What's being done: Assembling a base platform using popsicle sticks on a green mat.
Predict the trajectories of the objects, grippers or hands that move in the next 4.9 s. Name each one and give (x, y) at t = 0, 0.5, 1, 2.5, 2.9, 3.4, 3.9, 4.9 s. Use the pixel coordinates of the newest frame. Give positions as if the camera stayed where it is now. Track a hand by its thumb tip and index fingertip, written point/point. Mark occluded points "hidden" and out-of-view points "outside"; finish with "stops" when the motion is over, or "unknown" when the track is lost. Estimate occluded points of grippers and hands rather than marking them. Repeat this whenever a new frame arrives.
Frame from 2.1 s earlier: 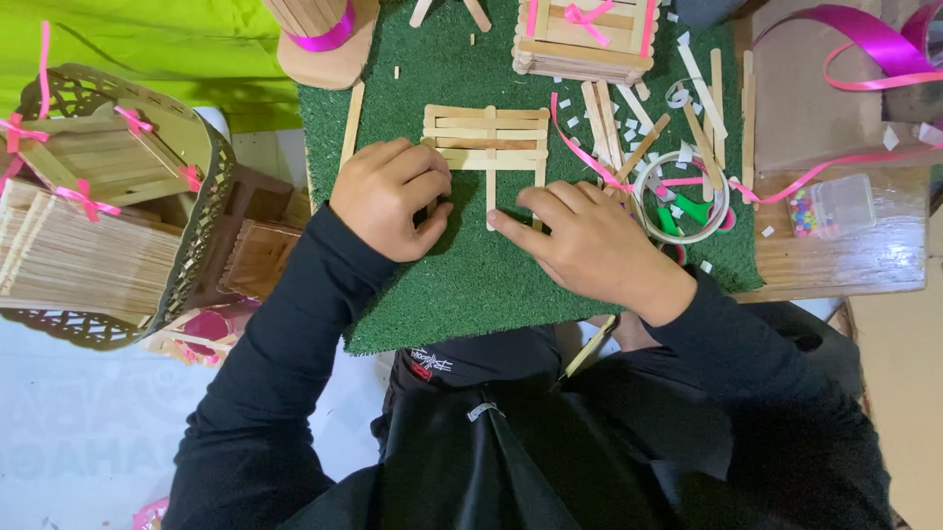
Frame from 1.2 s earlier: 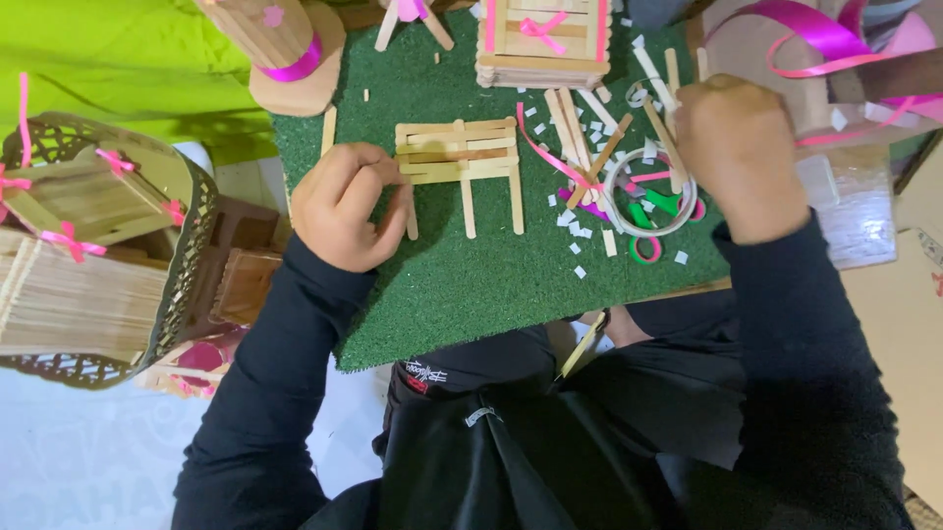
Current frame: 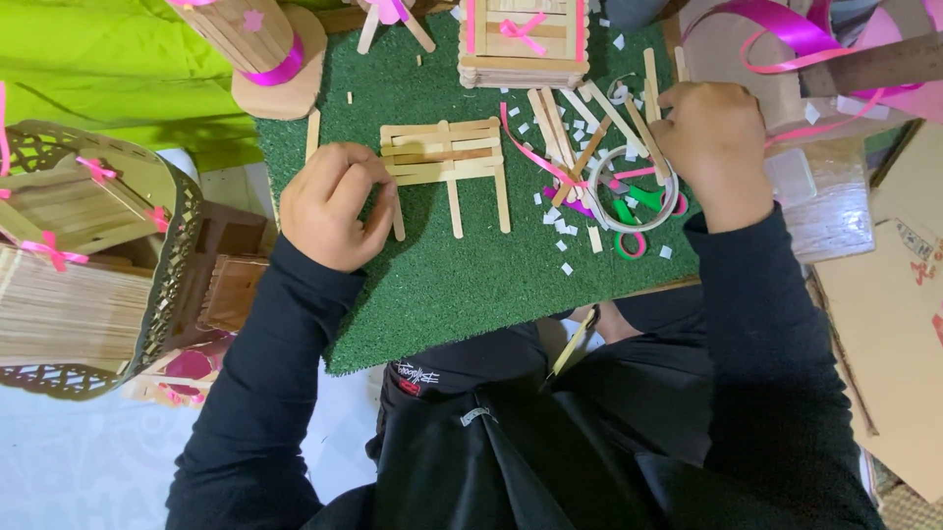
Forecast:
plain wooden popsicle stick: (651, 91) (660, 71) (650, 47) (659, 87) (613, 32) (444, 165) (410, 188) (407, 177)
left hand: (378, 173)/(380, 180) (380, 175)/(380, 180) (380, 173)/(379, 181) (381, 172)/(380, 182) (367, 165)/(368, 173) (357, 166)/(369, 162) (372, 188)/(373, 175) (376, 184)/(388, 183)
right hand: (666, 123)/(662, 105) (652, 102)/(666, 103) (673, 84)/(665, 79) (628, 91)/(643, 84) (629, 55)/(633, 44) (491, 159)/(482, 156) (445, 193)/(429, 181) (458, 165)/(456, 145)

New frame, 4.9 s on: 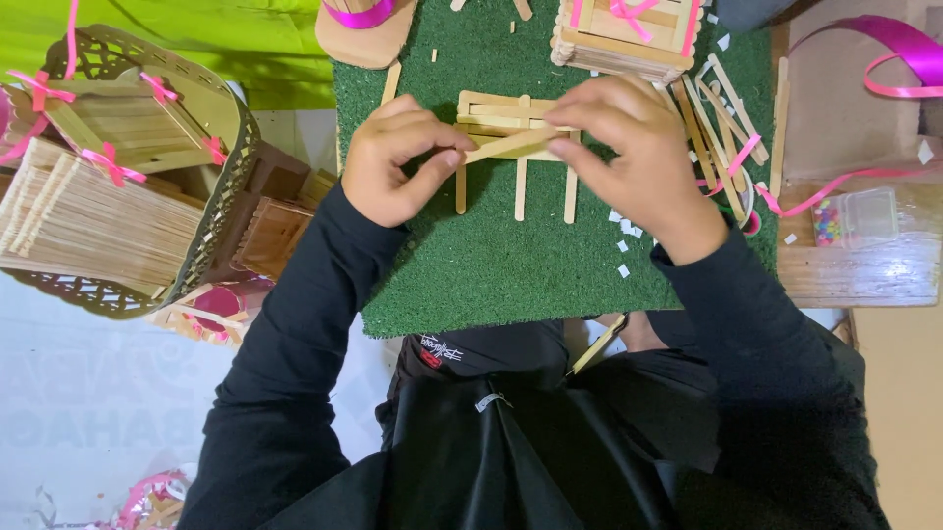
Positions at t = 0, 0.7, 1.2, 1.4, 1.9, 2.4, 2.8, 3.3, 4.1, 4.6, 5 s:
plain wooden popsicle stick: (511, 144) (483, 164) (483, 164) (483, 164) (468, 165) (478, 165) stops
left hand: (458, 147)/(470, 149) (427, 147)/(448, 158) (425, 148)/(446, 159) (428, 149)/(447, 158) (443, 157)/(450, 153) (446, 169)/(452, 164) (452, 165)/(454, 162) (455, 162)/(455, 161) (458, 164)/(460, 160) stops
right hand: (545, 143)/(548, 121) (575, 154)/(571, 149) (555, 182)/(545, 170) (551, 182)/(539, 166) (552, 172)/(550, 169) stops

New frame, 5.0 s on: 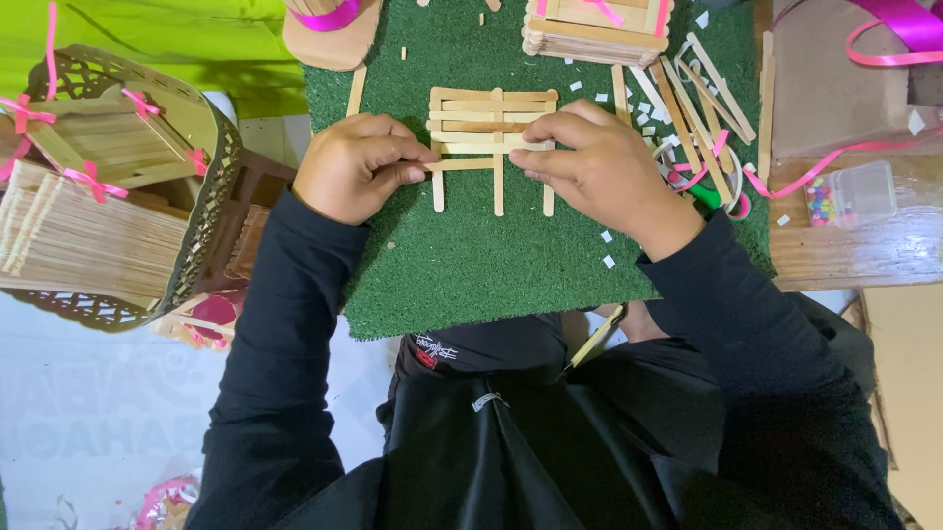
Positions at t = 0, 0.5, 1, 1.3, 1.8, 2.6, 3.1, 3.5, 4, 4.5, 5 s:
plain wooden popsicle stick: (449, 165) (452, 164) (455, 164) (455, 163) (454, 165) (459, 162) (459, 163) (460, 162) (462, 161) (467, 162) (471, 162)
left hand: (434, 167)/(431, 160) (437, 166)/(431, 158) (440, 166)/(434, 158) (446, 176)/(437, 156) (434, 188)/(410, 147) (441, 197)/(416, 157) (432, 179)/(414, 157) (403, 153)/(411, 162) (398, 152)/(415, 162) (407, 150)/(418, 162) (414, 149)/(410, 163)

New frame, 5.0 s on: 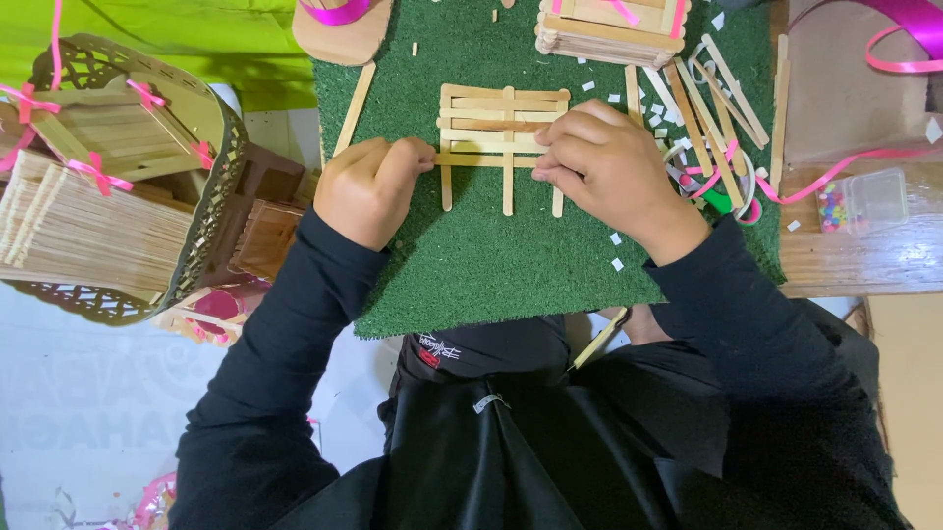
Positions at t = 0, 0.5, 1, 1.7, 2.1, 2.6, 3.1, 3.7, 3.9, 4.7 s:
plain wooden popsicle stick: (479, 160) (486, 160) (506, 161) (513, 161) (517, 160) (517, 161) (523, 161) (457, 160) (435, 160) (532, 160)
left hand: (421, 146)/(417, 161) (432, 157)/(427, 163) (487, 151)/(483, 158) (493, 165)/(485, 174) (498, 171)/(490, 175) (497, 175)/(491, 177) (495, 161)/(495, 164) (514, 157)/(512, 167) (518, 155)/(518, 167) (507, 165)/(505, 173)
right hand: (536, 165)/(547, 166) (540, 167)/(546, 155) (566, 155)/(562, 150) (561, 162)/(559, 164) (558, 167)/(560, 157) (562, 167)/(558, 160) (556, 165)/(553, 162) (558, 169)/(550, 140) (575, 157)/(569, 145) (567, 161)/(562, 158)

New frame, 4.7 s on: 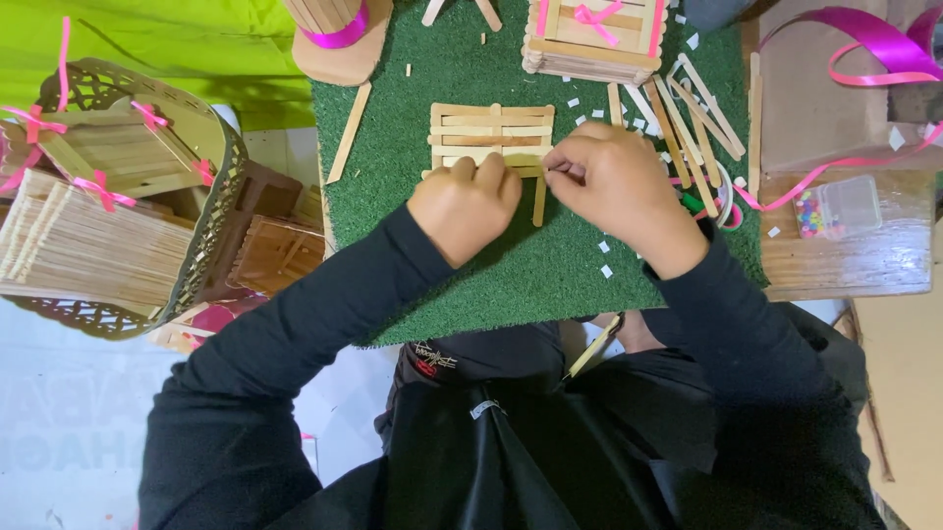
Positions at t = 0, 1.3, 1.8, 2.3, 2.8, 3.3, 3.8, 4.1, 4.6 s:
plain wooden popsicle stick: (522, 172) (487, 173) stops
left hand: (498, 177)/(496, 185) (448, 158)/(446, 169) (463, 157)/(450, 162) (458, 167)/(454, 162) (425, 172)/(426, 171) (421, 174)/(427, 163) (406, 144)/(395, 116) (403, 132)/(386, 94) (408, 137)/(403, 90)
right hand: (555, 173)/(550, 170) (542, 190)/(546, 164) (539, 189)/(544, 162) (542, 183)/(543, 163) (546, 170)/(542, 166) (552, 172)/(547, 161) (559, 145)/(553, 141) stops

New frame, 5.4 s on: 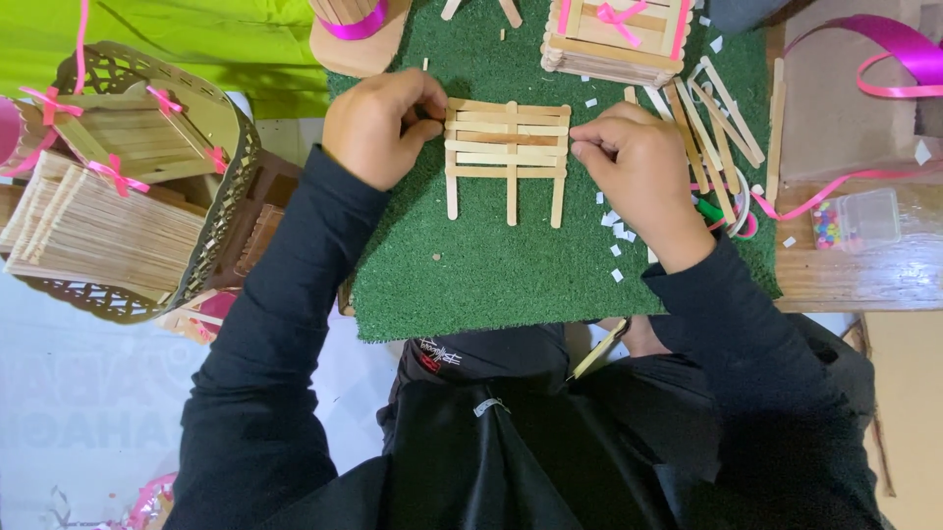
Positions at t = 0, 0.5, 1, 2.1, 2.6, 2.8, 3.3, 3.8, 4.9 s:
left hand: (427, 124)/(436, 113) (459, 163)/(448, 135) (503, 230)/(496, 202) (537, 286)/(518, 202) (537, 286)/(516, 204) (537, 286)/(517, 203) (539, 289)/(517, 201) (537, 288)/(520, 200) (457, 189)/(456, 167)
right hand: (577, 142)/(572, 136) (570, 163)/(566, 137) (537, 172)/(545, 180) (538, 166)/(545, 183) (537, 163)/(544, 180) (538, 164)/(544, 179) (562, 154)/(559, 160) (557, 163)/(561, 172) (554, 192)/(567, 168)

